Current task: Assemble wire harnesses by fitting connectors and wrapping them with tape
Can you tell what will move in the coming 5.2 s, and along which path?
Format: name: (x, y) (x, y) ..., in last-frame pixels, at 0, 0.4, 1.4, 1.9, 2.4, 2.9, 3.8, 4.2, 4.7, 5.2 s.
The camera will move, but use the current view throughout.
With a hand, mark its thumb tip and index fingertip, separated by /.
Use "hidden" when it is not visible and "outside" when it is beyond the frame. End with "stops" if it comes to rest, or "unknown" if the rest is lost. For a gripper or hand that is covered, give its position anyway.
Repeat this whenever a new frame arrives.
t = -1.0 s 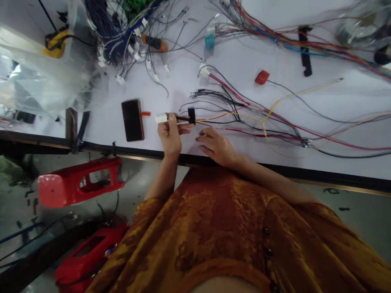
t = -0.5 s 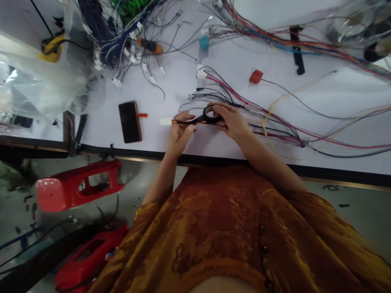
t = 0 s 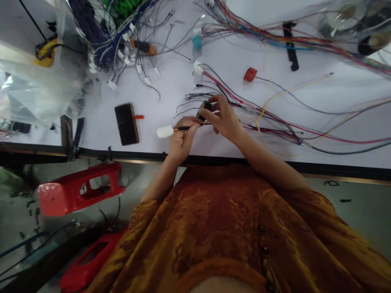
black tape roll: (205, 111) (197, 122) (213, 114) (222, 118) (219, 116) (213, 127) (214, 121) (215, 111) (217, 123) (227, 109)
wire harness with white connectors: (229, 120) (219, 122) (228, 123) (234, 123) (235, 123) (231, 123) (228, 120) stops
left hand: (193, 123)/(197, 125) (177, 112)/(185, 116) (208, 123)/(209, 122) (206, 123)/(205, 124) (215, 128)/(215, 124) (203, 112)/(202, 115) (204, 111)/(202, 115) (219, 130)/(219, 129) (209, 111)/(207, 114) (211, 122)/(210, 123)
right hand: (202, 110)/(205, 107) (205, 142)/(197, 131) (215, 119)/(216, 114) (225, 116)/(223, 108) (214, 115)/(218, 110) (220, 142)/(214, 130) (218, 141)/(211, 127) (211, 112)/(212, 109) (219, 141)/(213, 137) (226, 106)/(220, 103)

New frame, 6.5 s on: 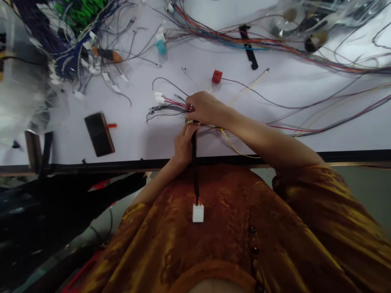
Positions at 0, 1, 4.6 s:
black tape roll: (190, 109) (186, 117) (245, 77)
left hand: (196, 130)/(199, 128) (199, 134)/(203, 129) (163, 182)/(168, 180)
right hand: (188, 115)/(187, 112) (179, 118)/(180, 115) (235, 182)/(239, 191)

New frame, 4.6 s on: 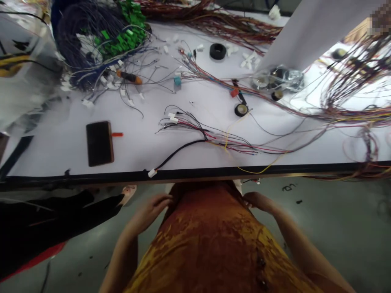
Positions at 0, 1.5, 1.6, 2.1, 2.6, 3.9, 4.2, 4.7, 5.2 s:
left hand: (171, 193)/(175, 192) (205, 150)/(207, 150) (204, 149)/(207, 149) (207, 149)/(207, 146) (202, 144)/(202, 141) (184, 140)/(188, 141) (181, 140)/(187, 141) (177, 139)/(187, 142) (199, 138)/(203, 133)
right hand: (238, 193)/(242, 202) (216, 145)/(213, 144) (212, 143)/(210, 143) (217, 139)/(216, 137) (210, 145)/(209, 144) (211, 141)/(210, 141) (217, 132)/(220, 133) (228, 115)/(227, 125) (214, 117)/(211, 128)

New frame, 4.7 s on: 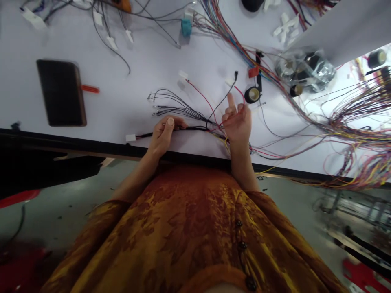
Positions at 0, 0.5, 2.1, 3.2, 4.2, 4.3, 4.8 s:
wire harness with white connectors: (208, 127) (209, 130) (212, 130) (196, 126) stops
left hand: (171, 117)/(183, 122) (199, 121)/(206, 116) (189, 117)/(189, 116) (165, 106)/(169, 104) (165, 96)/(169, 106) (162, 93)/(171, 104) (163, 95)/(169, 115)
right hand: (241, 100)/(234, 112) (224, 100)/(215, 111) (225, 114)/(221, 111) (185, 120)/(184, 123) (186, 118)/(183, 119) (186, 119)/(181, 119) (183, 120)/(181, 123)

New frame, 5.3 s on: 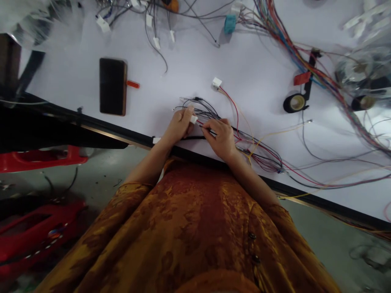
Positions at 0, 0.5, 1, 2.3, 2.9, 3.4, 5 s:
wire harness with white connectors: (218, 134) (218, 137) (224, 138) (226, 137) (228, 138) (244, 138) hidden
left hand: (195, 103)/(195, 121) (200, 110)/(197, 126) (200, 114)/(199, 127) (202, 118)/(199, 123) (202, 119)/(197, 122) (246, 132)/(241, 131) unknown

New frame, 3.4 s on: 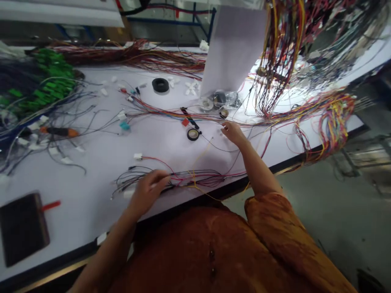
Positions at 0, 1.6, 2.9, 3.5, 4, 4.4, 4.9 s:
wire harness with white connectors: (171, 181) hidden (157, 190) stops
right hand: (225, 129)/(223, 126) (123, 175)/(126, 182) (146, 193)/(147, 197) (144, 193)/(147, 198) stops

